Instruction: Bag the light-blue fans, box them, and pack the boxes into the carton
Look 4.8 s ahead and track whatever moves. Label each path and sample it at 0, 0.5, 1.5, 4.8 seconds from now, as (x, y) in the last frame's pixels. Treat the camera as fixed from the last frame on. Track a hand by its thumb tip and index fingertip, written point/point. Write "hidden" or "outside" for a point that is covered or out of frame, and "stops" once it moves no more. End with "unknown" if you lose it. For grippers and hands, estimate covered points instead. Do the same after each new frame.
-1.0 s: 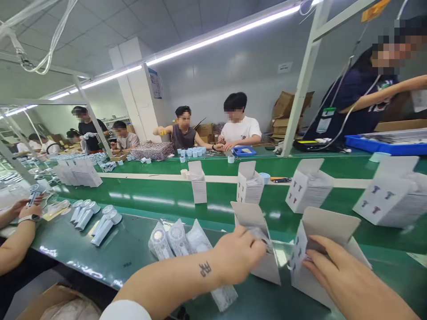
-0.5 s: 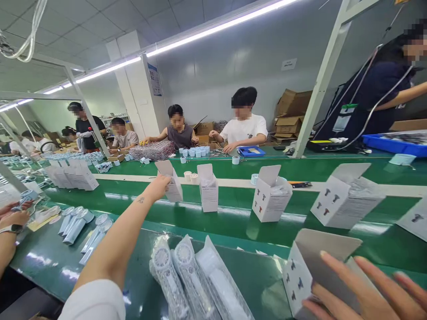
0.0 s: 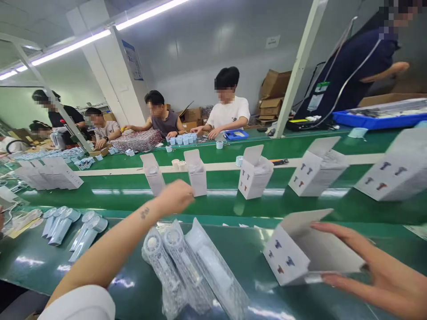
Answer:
open white product box: (307, 252) (287, 247) (280, 258) hidden
light-blue fan in a bubble bag: (215, 267) (226, 277) (280, 235) hidden
left hand: (187, 199)/(190, 198) (218, 279)/(231, 278) (301, 263)/(301, 244) unknown
right hand: (322, 262)/(313, 223) (293, 266)/(296, 221) (286, 267)/(284, 217) outside

